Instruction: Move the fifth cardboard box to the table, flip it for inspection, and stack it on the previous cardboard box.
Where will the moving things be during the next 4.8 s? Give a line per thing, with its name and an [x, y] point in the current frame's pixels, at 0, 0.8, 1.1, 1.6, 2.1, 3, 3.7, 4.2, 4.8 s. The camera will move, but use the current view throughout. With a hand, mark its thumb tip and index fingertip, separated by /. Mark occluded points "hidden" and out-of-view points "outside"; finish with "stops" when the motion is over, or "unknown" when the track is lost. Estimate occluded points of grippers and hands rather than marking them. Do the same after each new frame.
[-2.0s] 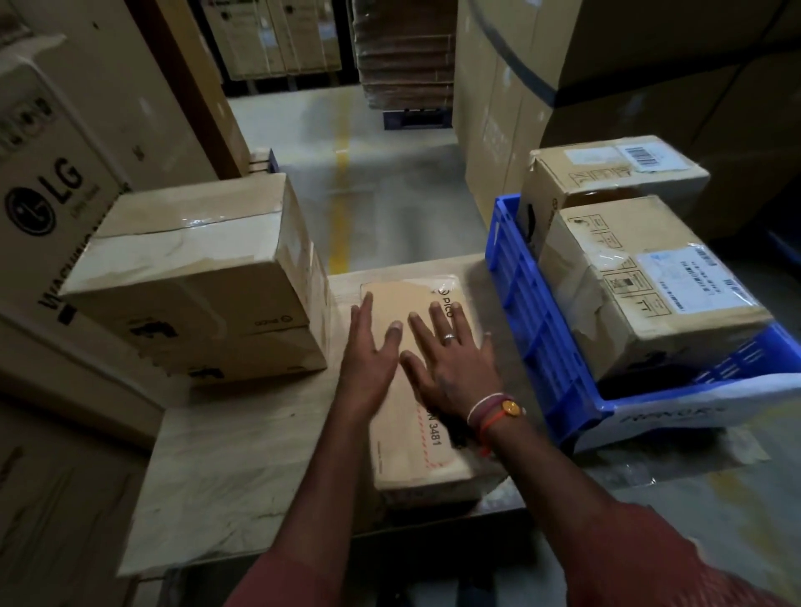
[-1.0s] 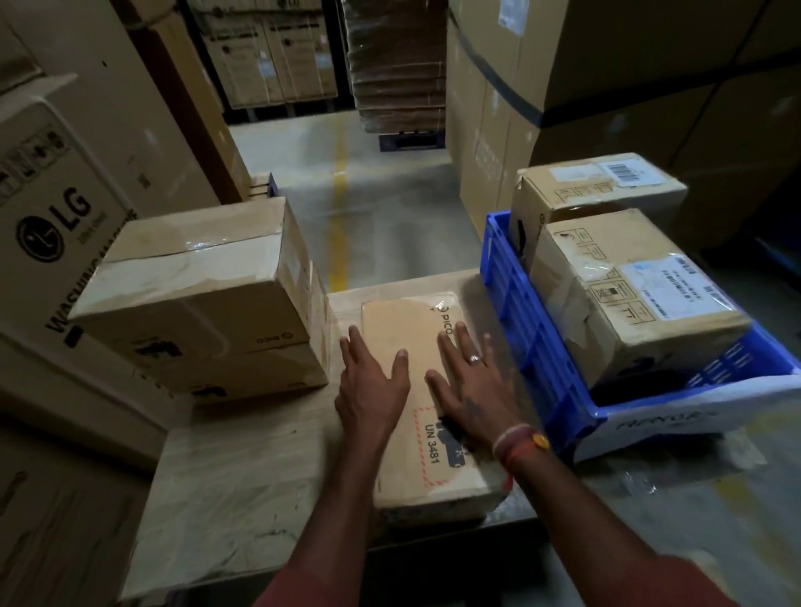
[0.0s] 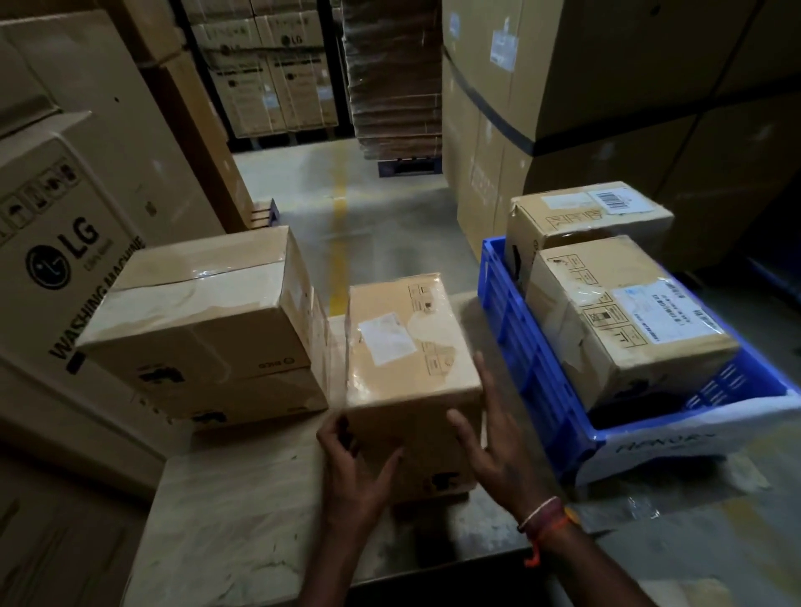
brown PICO cardboard box with white label: [411, 382] [421, 398] [422, 397] [422, 394] [409, 364] [408, 380] [411, 390] [411, 384] [407, 350]
left hand: [405, 448]/[351, 410] [402, 334]/[391, 309] [406, 337]/[388, 307] [398, 338]/[372, 329] [395, 387]/[357, 353] [391, 364]/[384, 335] [395, 345]/[383, 319] [390, 332]/[359, 303] [359, 295]/[334, 285]
right hand: [449, 408]/[479, 347] [422, 325]/[417, 299] [417, 331]/[414, 303] [418, 330]/[435, 281] [415, 349]/[438, 295] [404, 367]/[407, 336] [400, 318]/[397, 305] [396, 326]/[400, 287] [410, 295]/[441, 242]

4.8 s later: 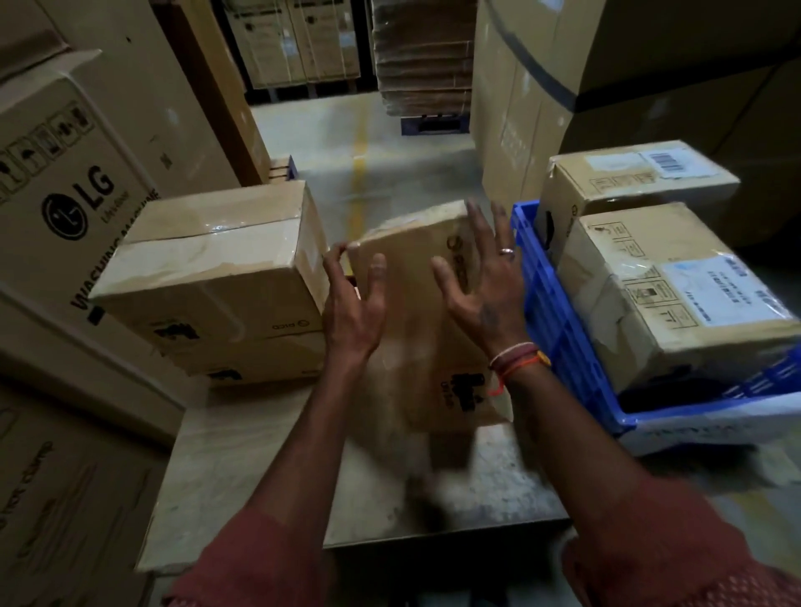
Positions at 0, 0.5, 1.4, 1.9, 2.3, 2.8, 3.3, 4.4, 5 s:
brown PICO cardboard box with white label: [428, 319] [444, 332] [447, 338] [470, 339] [466, 311] [457, 132] [231, 130] [200, 188] [200, 188]
left hand: [379, 257]/[352, 245] [419, 369]/[398, 336] [434, 293]/[430, 261] unknown
right hand: [435, 259]/[473, 201] [492, 336]/[501, 335] [449, 287]/[445, 253] [487, 321]/[521, 270] [506, 299]/[545, 266] [590, 109]/[585, 109] [332, 103]/[340, 124] [311, 219]/[319, 222] [439, 340]/[437, 323]

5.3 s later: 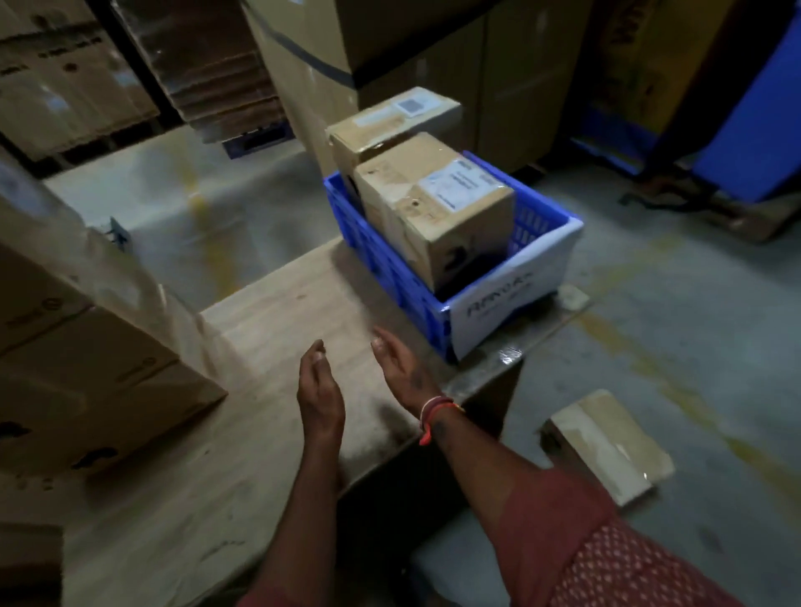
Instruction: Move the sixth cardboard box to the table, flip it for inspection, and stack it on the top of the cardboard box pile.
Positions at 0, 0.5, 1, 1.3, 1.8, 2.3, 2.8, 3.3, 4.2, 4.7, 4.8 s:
brown cardboard box with torn pale patches: [607, 448] [607, 448] [607, 448] [611, 443] [615, 454] [683, 405] outside outside [253, 360] [259, 352] [258, 350]
left hand: [317, 353]/[322, 343] [550, 374]/[561, 370] [587, 399]/[588, 400] [583, 437]/[564, 431] [602, 461]/[593, 447] [665, 411]/[641, 381] [774, 206]/[732, 128] [163, 231]/outside [210, 424]/[141, 431] [231, 424]/[188, 412] [189, 431]/[164, 403]
right hand: [372, 341]/[371, 329] [588, 379]/[584, 361] [631, 388]/[633, 378] [626, 411]/[635, 408] [632, 434]/[653, 435] [736, 400]/[759, 414] outside outside [335, 377]/[343, 348] [355, 370]/[347, 348] [356, 340]/[345, 318]

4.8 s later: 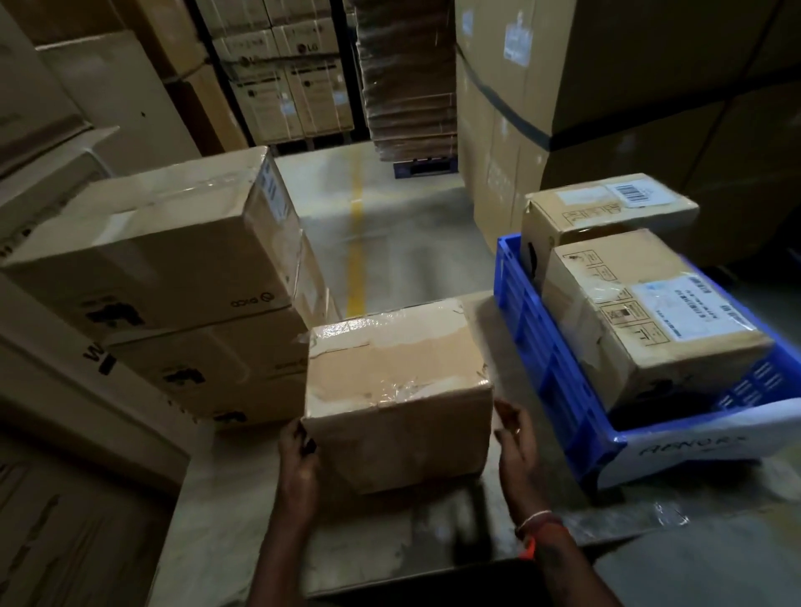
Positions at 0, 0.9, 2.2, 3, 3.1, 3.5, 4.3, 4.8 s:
brown cardboard box with torn pale patches: [398, 394] [392, 400] [416, 426] [419, 426] [420, 427] [419, 436] [425, 442] [424, 443]
left hand: [319, 449]/[308, 413] [380, 370]/[372, 334] [367, 484]/[343, 472] [409, 431]/[395, 402] [405, 418]/[390, 389] [407, 435]/[388, 398] [408, 396]/[398, 358] [402, 401]/[343, 377]
right hand: [498, 427]/[496, 400] [392, 359]/[386, 328] [478, 455]/[480, 452] [424, 421]/[426, 397] [425, 411]/[427, 381] [424, 424]/[427, 389] [413, 386]/[411, 354] [425, 390]/[426, 359]

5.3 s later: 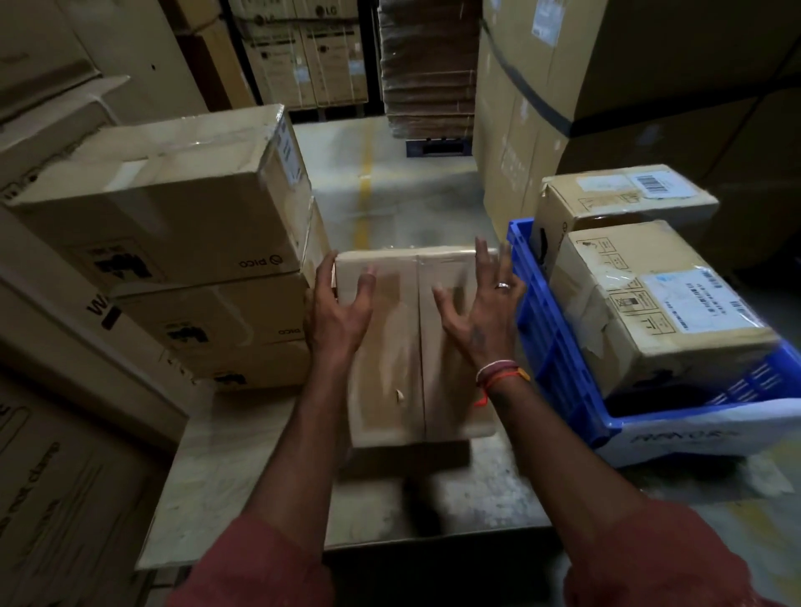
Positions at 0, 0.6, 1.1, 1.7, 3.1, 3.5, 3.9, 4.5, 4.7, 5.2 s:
brown cardboard box with torn pale patches: [419, 348] [422, 357] [423, 355] [421, 362] [422, 407] [423, 390] stops
left hand: [371, 266]/[337, 250] [383, 332]/[354, 306] [404, 311]/[393, 291] [407, 319]/[395, 280] [389, 470]/[363, 436] [416, 409]/[408, 373] [415, 371]/[406, 342] [410, 356]/[404, 326] [411, 357]/[405, 327] [366, 369]/[346, 347]
right hand: [435, 286]/[480, 240] [445, 323]/[457, 288] [423, 300]/[426, 284] [417, 314]/[440, 269] [440, 489]/[439, 440] [421, 422]/[436, 386] [422, 369]/[423, 340] [417, 348]/[417, 321] [418, 342]/[416, 313] [436, 356]/[436, 328]

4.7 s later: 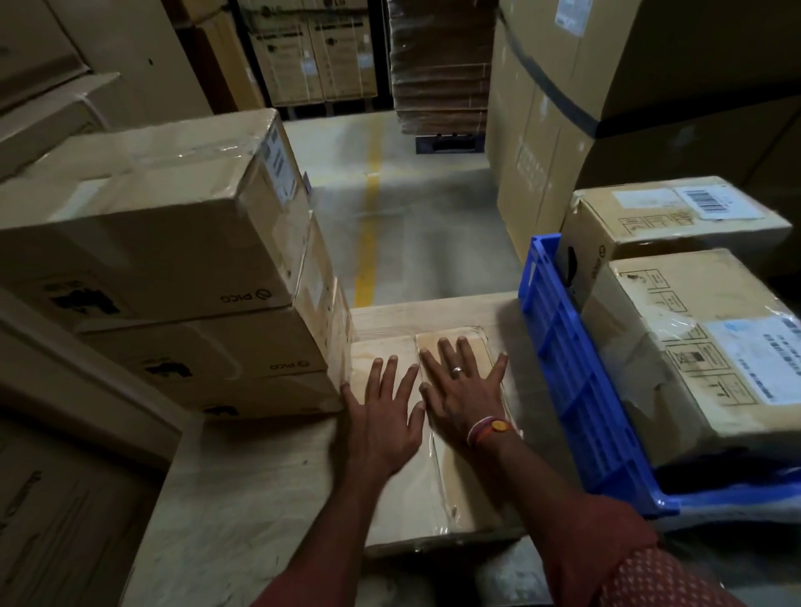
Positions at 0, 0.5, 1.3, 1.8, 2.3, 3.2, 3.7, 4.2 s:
brown cardboard box with torn pale patches: [434, 438] [434, 440] [415, 450] [437, 454] [435, 455] [436, 433] [442, 434] [455, 439]
left hand: [420, 400]/[413, 363] [368, 414]/[345, 387] [425, 483]/[427, 418] [435, 472]/[418, 419] [433, 470]/[419, 409] [411, 389]/[399, 348] unknown
right hand: [428, 382]/[426, 346] [449, 400]/[449, 365] [471, 438]/[484, 416] [487, 435]/[483, 381] [448, 459]/[457, 406] [422, 381]/[431, 332] [436, 393]/[458, 347] [469, 408]/[492, 378]

